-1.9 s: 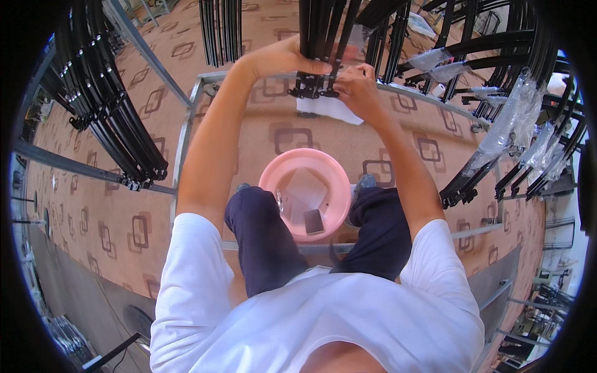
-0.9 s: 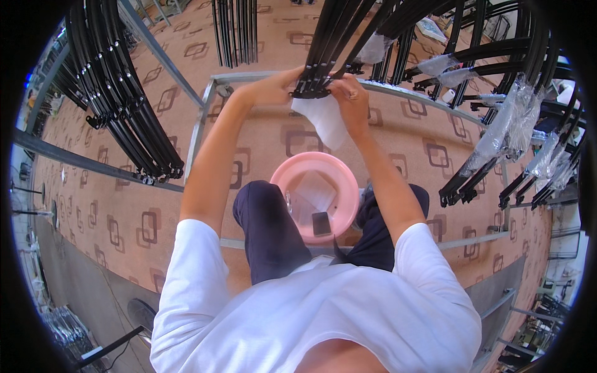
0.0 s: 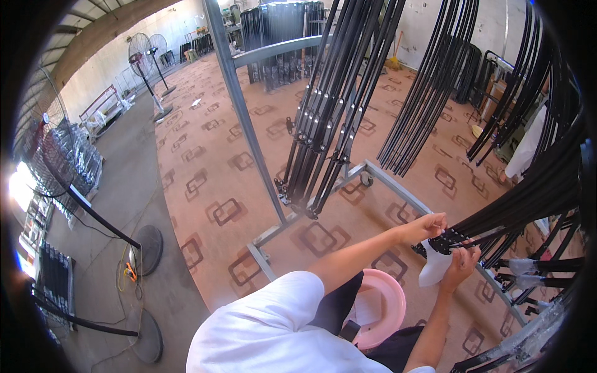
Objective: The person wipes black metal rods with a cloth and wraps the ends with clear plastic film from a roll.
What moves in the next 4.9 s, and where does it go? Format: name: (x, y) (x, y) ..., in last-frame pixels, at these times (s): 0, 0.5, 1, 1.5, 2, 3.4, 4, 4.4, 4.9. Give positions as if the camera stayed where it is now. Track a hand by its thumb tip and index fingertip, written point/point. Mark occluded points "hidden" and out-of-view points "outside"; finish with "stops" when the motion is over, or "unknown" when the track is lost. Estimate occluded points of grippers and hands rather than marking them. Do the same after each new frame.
bundle of black metal rods: (511, 211) (472, 218) (465, 226) (470, 220) (468, 217) (477, 232) (475, 237) (472, 236) (468, 227)
white cloth: (434, 265) (447, 265) (449, 264) (448, 275) (447, 278) (455, 277) (456, 276) (447, 276) (436, 269)
right hand: (458, 249)/(458, 250) (464, 255)/(465, 257) (469, 252)/(472, 255) (465, 257)/(467, 256) (468, 253)/(467, 253) (454, 251)/(452, 237) (451, 254)/(449, 244) (451, 252)/(447, 244) (448, 272)/(459, 252)

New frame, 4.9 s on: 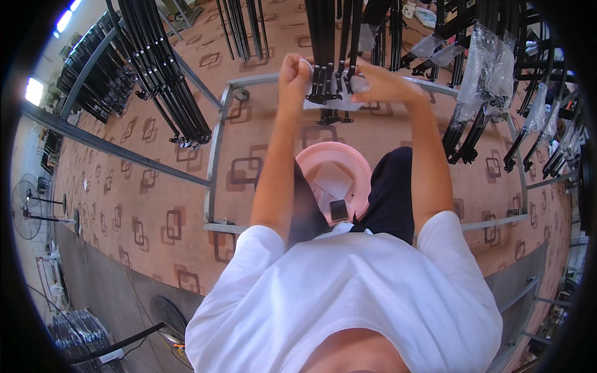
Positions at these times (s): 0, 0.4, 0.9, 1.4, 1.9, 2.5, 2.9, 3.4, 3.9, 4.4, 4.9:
bundle of black metal rods: (331, 45) (326, 45) (325, 44) (312, 40) (310, 38) (328, 39) (339, 37) (333, 41) (337, 46) (342, 38) (344, 35)
white cloth: (334, 94) (341, 97) (344, 81) (328, 82) (326, 85) (351, 87) (342, 83) (322, 73) (319, 75) (319, 67) (345, 71)
left hand: (307, 59)/(308, 61) (342, 71)/(348, 60) (338, 70)/(346, 61) (320, 77)/(329, 58) (325, 79)/(325, 64) (343, 83)/(349, 66) (337, 77)/(330, 51) (316, 80)/(315, 65) (316, 82)/(308, 68) (319, 82)/(317, 81) (311, 78)/(314, 75)
right hand: (348, 89)/(344, 69) (358, 78)/(354, 73) (362, 68)/(359, 67) (339, 51)/(335, 47) (337, 57)/(332, 53) (372, 64)/(367, 61) (345, 53)/(338, 45) (330, 66)/(329, 53) (326, 70)/(321, 55) (326, 68)/(325, 47) (310, 82)/(363, 56)

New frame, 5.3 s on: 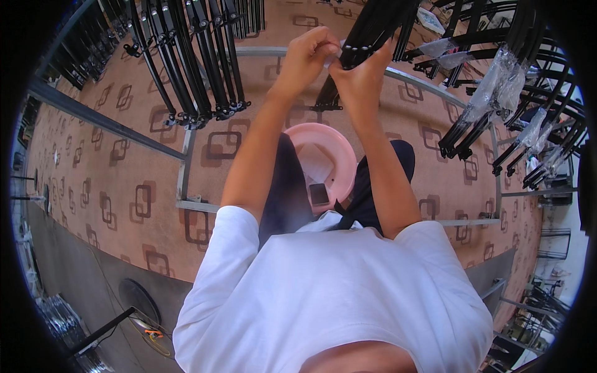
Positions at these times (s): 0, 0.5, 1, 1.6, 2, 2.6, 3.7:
bundle of black metal rods: (371, 30) (366, 40) (357, 33) (362, 26) (356, 26) (352, 34) (346, 26)
white cloth: (338, 54) (347, 55) (326, 51) (324, 42) (321, 43) (324, 43) (321, 53)
left hand: (333, 46)/(333, 46) (331, 48)/(330, 46) (328, 56)/(324, 53) (328, 51)/(325, 46) (328, 52)/(320, 54) (324, 50)/(320, 51) (323, 57)/(319, 38)
right hand: (334, 58)/(389, 33) (353, 72)/(358, 49) (340, 59)/(346, 42) (370, 31)/(357, 28) (341, 60)/(345, 40) (346, 72)/(344, 55) (346, 67)/(351, 65)

